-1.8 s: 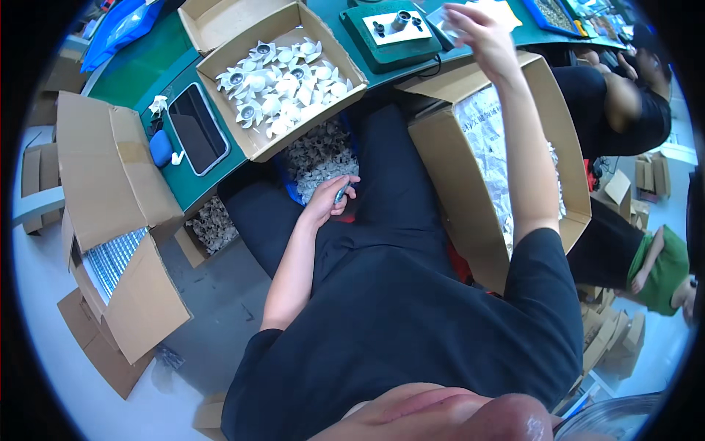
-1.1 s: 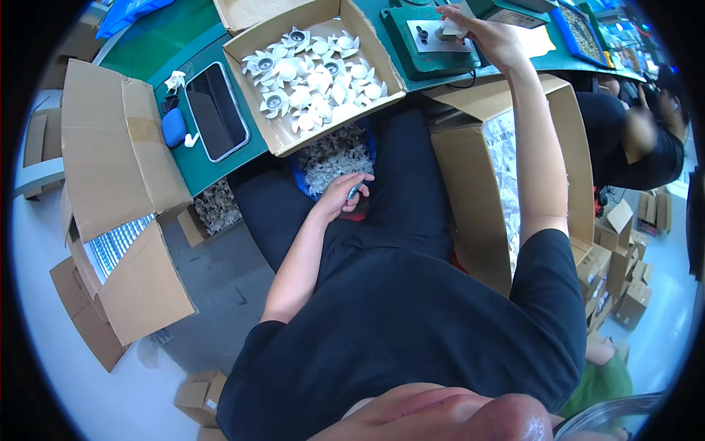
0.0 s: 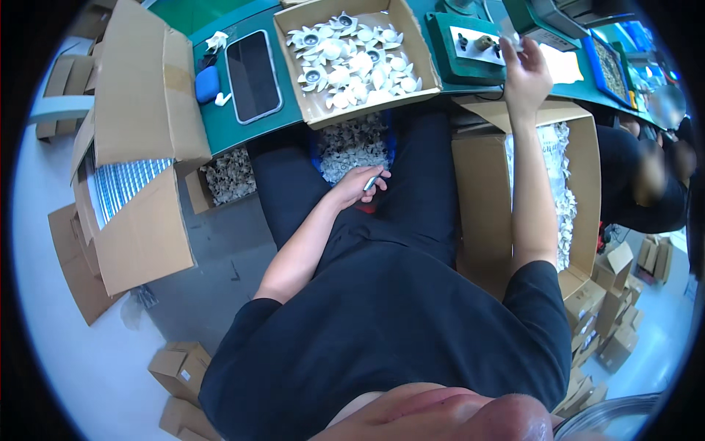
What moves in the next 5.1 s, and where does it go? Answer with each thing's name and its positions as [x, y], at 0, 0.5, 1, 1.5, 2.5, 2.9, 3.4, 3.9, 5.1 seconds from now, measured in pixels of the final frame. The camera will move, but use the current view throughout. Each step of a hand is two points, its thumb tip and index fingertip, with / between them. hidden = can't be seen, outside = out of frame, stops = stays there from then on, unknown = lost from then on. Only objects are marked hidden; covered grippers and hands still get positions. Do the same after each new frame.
white plastic fan impeller: hidden hidden hidden [570, 147] [495, 38] [491, 40] [488, 42] [473, 51] hidden
stack of small metal rings: [372, 182] [384, 187] [384, 184] [360, 197] [363, 186] [368, 183] [367, 185] [366, 183] [373, 189]
small metal ring: hidden [396, 170] [446, 96] [484, 40] [484, 40] [484, 40] hidden hidden hidden
left hand: [379, 167]/[387, 175] [389, 162]/[410, 176] [394, 167]/[415, 174] [374, 183]/[383, 190] [374, 170]/[384, 176] [379, 169]/[388, 176] [378, 171]/[386, 177] [372, 171]/[381, 166] [376, 181]/[381, 185]
right hand: [497, 46]/[508, 34] [406, 170]/[396, 153] [480, 42]/[485, 36] [567, 145]/[574, 140] [489, 46]/[497, 34] [492, 45]/[492, 31] [520, 35]/[512, 34] [472, 64]/[492, 43] [479, 43]/[486, 36]

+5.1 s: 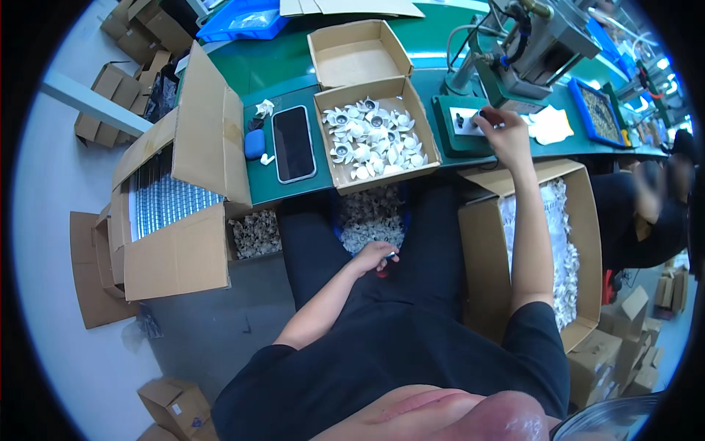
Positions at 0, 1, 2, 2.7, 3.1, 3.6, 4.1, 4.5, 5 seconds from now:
white plastic fan impeller: hidden [553, 275] [480, 111] [484, 112] [492, 113] [481, 115] [454, 136] hidden hidden
stack of small metal rings: [390, 255] [385, 251] [387, 250] [387, 247] [385, 250] [388, 254] [388, 247] [415, 222] [388, 249]
small metal ring: hidden hidden hidden hidden hidden hidden hidden [423, 221] [455, 163]
left hand: [393, 248]/[397, 252] [392, 243]/[394, 249] [392, 243]/[394, 247] [393, 240]/[395, 245] [390, 241]/[393, 246] [392, 246]/[395, 247] [393, 236]/[396, 238] [410, 214]/[418, 208] [387, 241]/[394, 239]
right hand: [476, 117]/[483, 110] [548, 276]/[554, 273] [482, 121]/[486, 104] [486, 124]/[481, 108] [516, 100]/[511, 95] [478, 117]/[481, 104] [453, 141]/[462, 125] [424, 231]/[418, 207] [469, 110]/[471, 101]

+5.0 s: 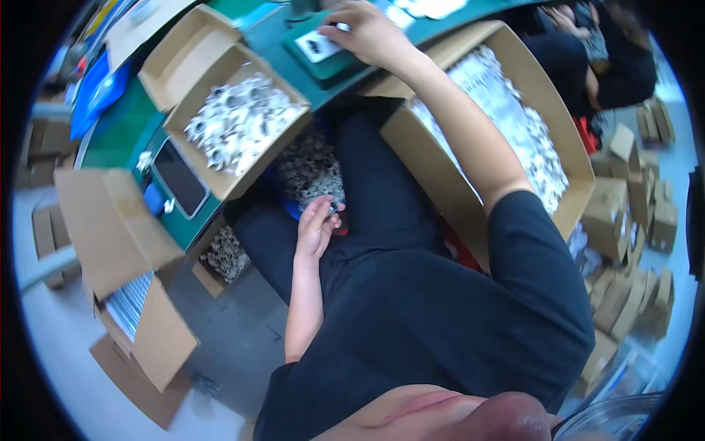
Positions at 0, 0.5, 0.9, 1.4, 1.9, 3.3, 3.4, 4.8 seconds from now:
white plastic fan impeller: hidden [490, 59] [507, 58] [349, 19] [353, 26] hidden hidden hidden
stack of small metal rings: [332, 209] [334, 210] [338, 208] [329, 203] [328, 203] [324, 194] [322, 197] [325, 201]
small metal ring: [334, 96] [339, 28] [339, 28] [339, 28] hidden hidden hidden hidden
small metal ring: hidden hidden hidden hidden hidden [325, 187] [324, 189] [333, 26]
right hand: [328, 30]/[327, 20] [490, 52]/[498, 55] [500, 52]/[509, 57] [347, 27]/[342, 12] [375, 3]/outside [293, 166]/[279, 146] [302, 183]/[289, 167] [341, 25]/[350, 17]

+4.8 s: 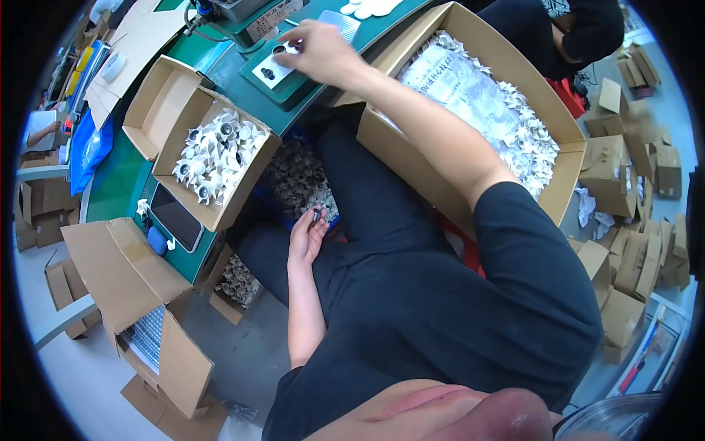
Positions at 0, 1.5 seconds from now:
right hand: [286, 47]/[294, 36] [328, 23]/[327, 11]

